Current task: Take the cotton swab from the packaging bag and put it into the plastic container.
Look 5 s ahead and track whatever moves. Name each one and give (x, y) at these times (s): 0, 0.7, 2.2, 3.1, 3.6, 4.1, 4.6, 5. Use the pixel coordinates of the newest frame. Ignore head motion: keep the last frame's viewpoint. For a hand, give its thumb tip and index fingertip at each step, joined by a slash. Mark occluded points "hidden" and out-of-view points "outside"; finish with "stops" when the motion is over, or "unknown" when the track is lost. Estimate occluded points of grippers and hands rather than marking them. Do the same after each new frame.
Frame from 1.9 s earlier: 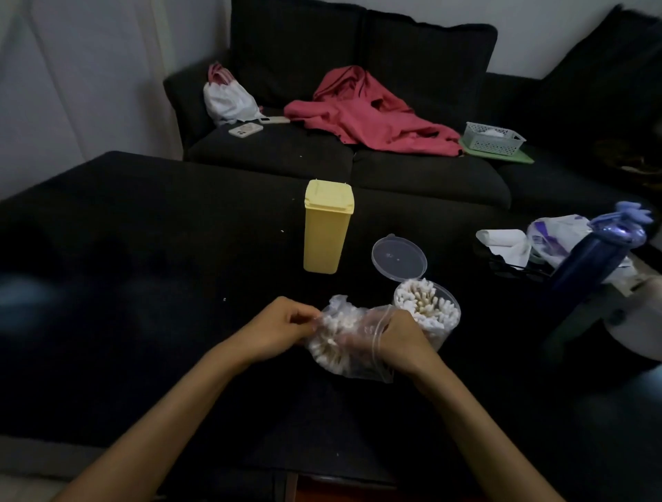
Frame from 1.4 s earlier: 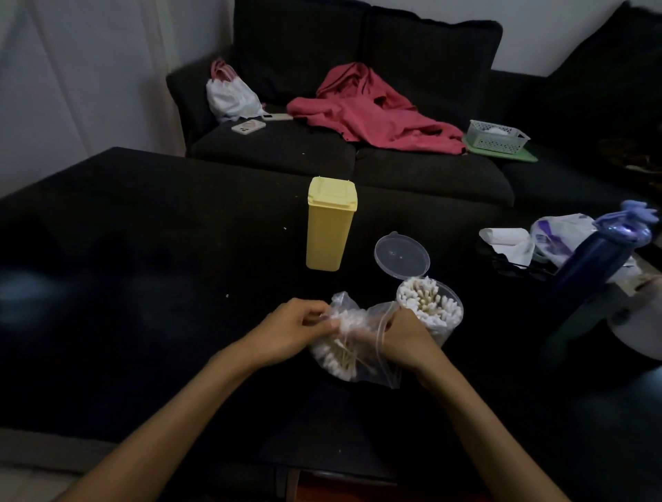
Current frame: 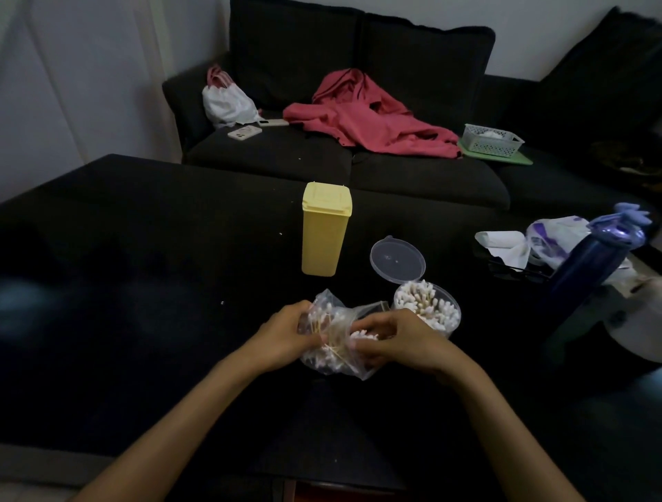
clear plastic bag of cotton swabs: (339, 335) (337, 337) (336, 312) stops
bunch of cotton swabs: (359, 337) (357, 337) (395, 291) (457, 261) (476, 271) (458, 280) (445, 285) (436, 301)
left hand: (325, 337)/(328, 320) (333, 338)/(325, 320) (358, 249)/(359, 259) (446, 229)/(445, 254) (435, 290)/(438, 280) (424, 300)/(429, 279) stops
right hand: (351, 348)/(347, 336) (347, 342)/(349, 347) (406, 289)/(399, 283) (464, 252)/(459, 252) (481, 271)/(477, 265) (462, 274)/(455, 270) (443, 278)/(438, 275) (436, 296)/(429, 289)

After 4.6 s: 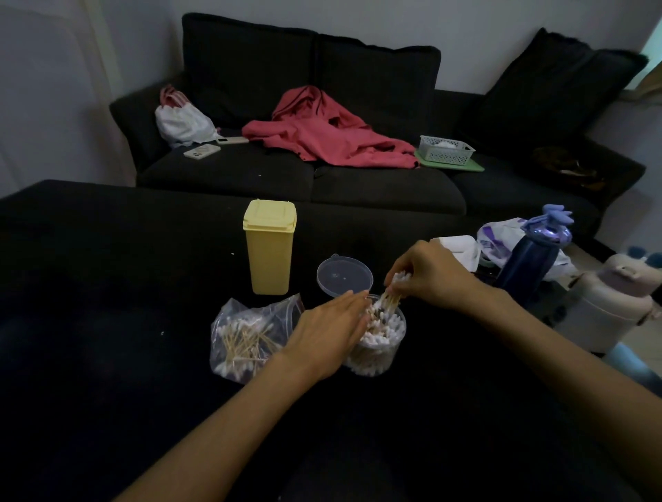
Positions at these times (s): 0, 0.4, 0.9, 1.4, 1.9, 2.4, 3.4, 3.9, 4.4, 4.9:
clear plastic bag of cotton swabs: (251, 337) (251, 337) (251, 337) (251, 337) (251, 337) (251, 337) (251, 337) (251, 337) (251, 337) (267, 357)
bunch of cotton swabs: (391, 296) (384, 312) (380, 306) (387, 306) (390, 313) hidden hidden hidden hidden hidden
left hand: (370, 311)/(373, 288) (371, 313)/(374, 289) (369, 312)/(367, 282) (382, 320)/(385, 276) (373, 319)/(378, 284) (371, 318)/(378, 288) (376, 330)/(383, 294) (368, 321)/(369, 288) (231, 313)/(217, 273) (265, 347)/(271, 345)
right hand: (388, 289)/(383, 286) (383, 308)/(376, 301) (377, 308)/(373, 294) (388, 300)/(382, 294) (402, 291)/(390, 287) (377, 308)/(383, 301) (383, 307)/(383, 305) (377, 309)/(384, 301) (313, 308)/(298, 303) (306, 358)/(294, 352)

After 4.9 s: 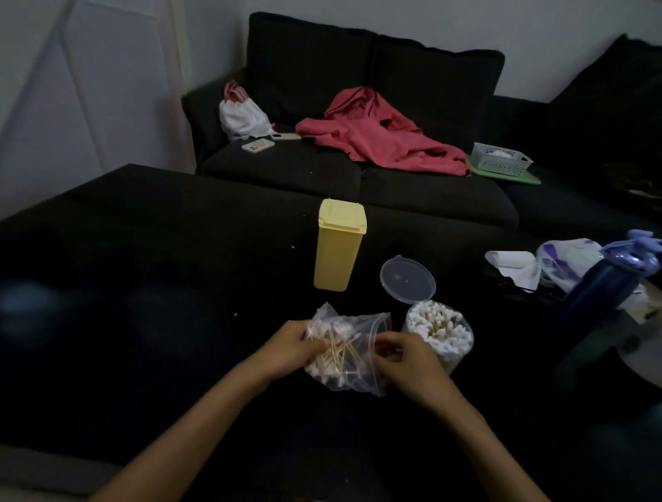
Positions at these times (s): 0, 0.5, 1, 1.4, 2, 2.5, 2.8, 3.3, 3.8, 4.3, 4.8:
clear plastic bag of cotton swabs: (349, 349) (357, 347) (363, 345) (366, 352) (356, 346) (353, 350) (361, 363) (356, 355) (362, 347) (340, 338) (334, 326)
bunch of cotton swabs: hidden hidden hidden (387, 342) (384, 343) (377, 359) (375, 351) (370, 350) (397, 335) (405, 318) (452, 294)
left hand: (334, 340)/(338, 338) (337, 350)/(347, 323) (344, 355)/(357, 337) (349, 327)/(359, 331) (330, 317)/(339, 327) (328, 320)/(341, 327) (355, 346)/(354, 336) (344, 344)/(344, 328) (348, 335)/(349, 318) (331, 316)/(321, 318) (423, 255)/(414, 288)
right hand: (369, 355)/(358, 347) (368, 352)/(366, 359) (367, 333)/(366, 327) (362, 350)/(361, 343) (377, 348)/(369, 337) (383, 364)/(367, 366) (360, 358)/(360, 360) (362, 355)/(360, 350) (393, 330)/(388, 324) (409, 315)/(404, 306) (455, 295)/(449, 287)

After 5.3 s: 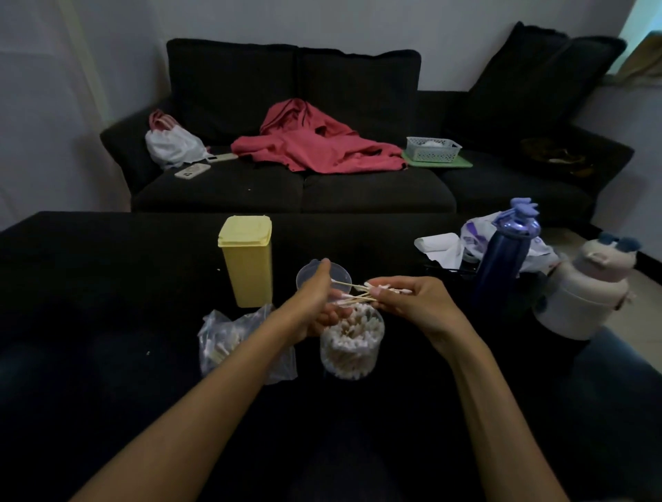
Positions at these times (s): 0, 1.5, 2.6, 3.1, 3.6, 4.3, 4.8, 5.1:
bunch of cotton swabs: (366, 294) (353, 293) (381, 303) (368, 308) (349, 321) (342, 332) hidden hidden
round clear plastic swab container: (352, 342) (352, 342) (353, 342) (340, 344) (341, 347) stops
left hand: (329, 260)/(350, 300) (335, 276)/(347, 297) (360, 321)/(354, 318) (327, 321)/(325, 309) (331, 325)/(326, 314) (322, 314)/(324, 309) (331, 343)/(344, 303) (324, 363)/(342, 315)
right hand: (370, 292)/(364, 284) (358, 294)/(353, 281) (389, 304)/(385, 296) (375, 306)/(369, 299) (350, 315)/(344, 311) (336, 339)/(333, 327) (346, 319)/(342, 319) (350, 325)/(345, 315)

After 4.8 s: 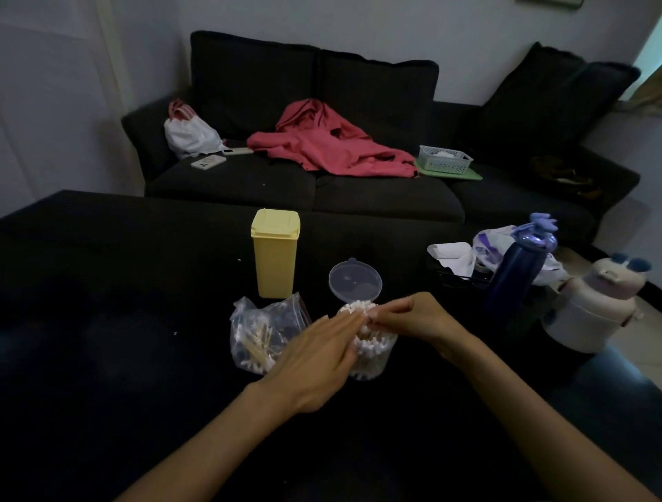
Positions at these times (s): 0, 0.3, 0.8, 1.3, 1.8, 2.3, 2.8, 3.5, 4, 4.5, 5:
clear plastic bag of cotton swabs: (266, 332) (266, 332) (266, 332) (266, 332) (266, 332) (266, 332) (266, 332) (291, 348) (299, 360) (301, 360) (307, 368)
round clear plastic swab container: (369, 343) (369, 343) (369, 343) (368, 343) (369, 340) (365, 339) (340, 326) stops
left hand: (360, 335)/(374, 298) (352, 353)/(370, 309) (361, 330)/(373, 289) (367, 327)/(382, 296) (363, 346)/(368, 301) (352, 338)/(369, 304) (246, 319)/(225, 290) (276, 356)/(278, 353) (291, 358)/(297, 359) (297, 349)/(296, 350) (293, 361)/(308, 363)
right hand: (372, 314)/(367, 315) (375, 320)/(370, 311) (372, 328)/(371, 313) (363, 331)/(383, 323) (366, 330)/(388, 326) (380, 309)/(388, 319) (335, 344)/(344, 322) (318, 340)/(308, 332) (311, 359)/(308, 353) (303, 356)/(302, 353) (298, 369)/(301, 357)

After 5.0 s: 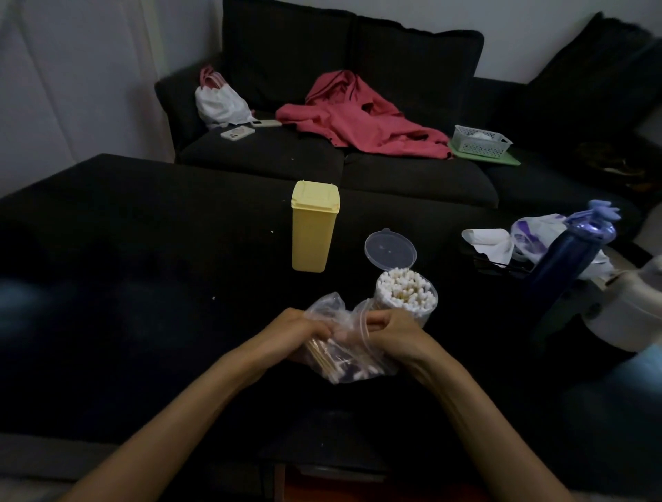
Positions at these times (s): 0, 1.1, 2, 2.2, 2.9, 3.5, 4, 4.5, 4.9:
clear plastic bag of cotton swabs: (346, 341) (330, 330) (327, 328) (328, 332) (325, 335) (319, 332) (321, 331) (316, 328) (312, 325)
bunch of cotton swabs: hidden (346, 318) (347, 305) (348, 315) (340, 316) (339, 309) (344, 308) (350, 306) (345, 283)
left hand: (332, 333)/(347, 336) (322, 314)/(323, 318) (323, 312)/(323, 312) (334, 311)/(316, 309) (310, 326)/(319, 303) (297, 323)/(308, 286) (309, 304)/(314, 290) (318, 314)/(309, 289) (309, 308)/(302, 286)
right hand: (336, 341)/(338, 330) (350, 318)/(340, 317) (337, 314)/(341, 301) (341, 320)/(341, 313) (331, 319)/(330, 312) (335, 313)/(331, 302) (341, 315)/(336, 309) (351, 305)/(348, 300) (345, 286)/(342, 278)

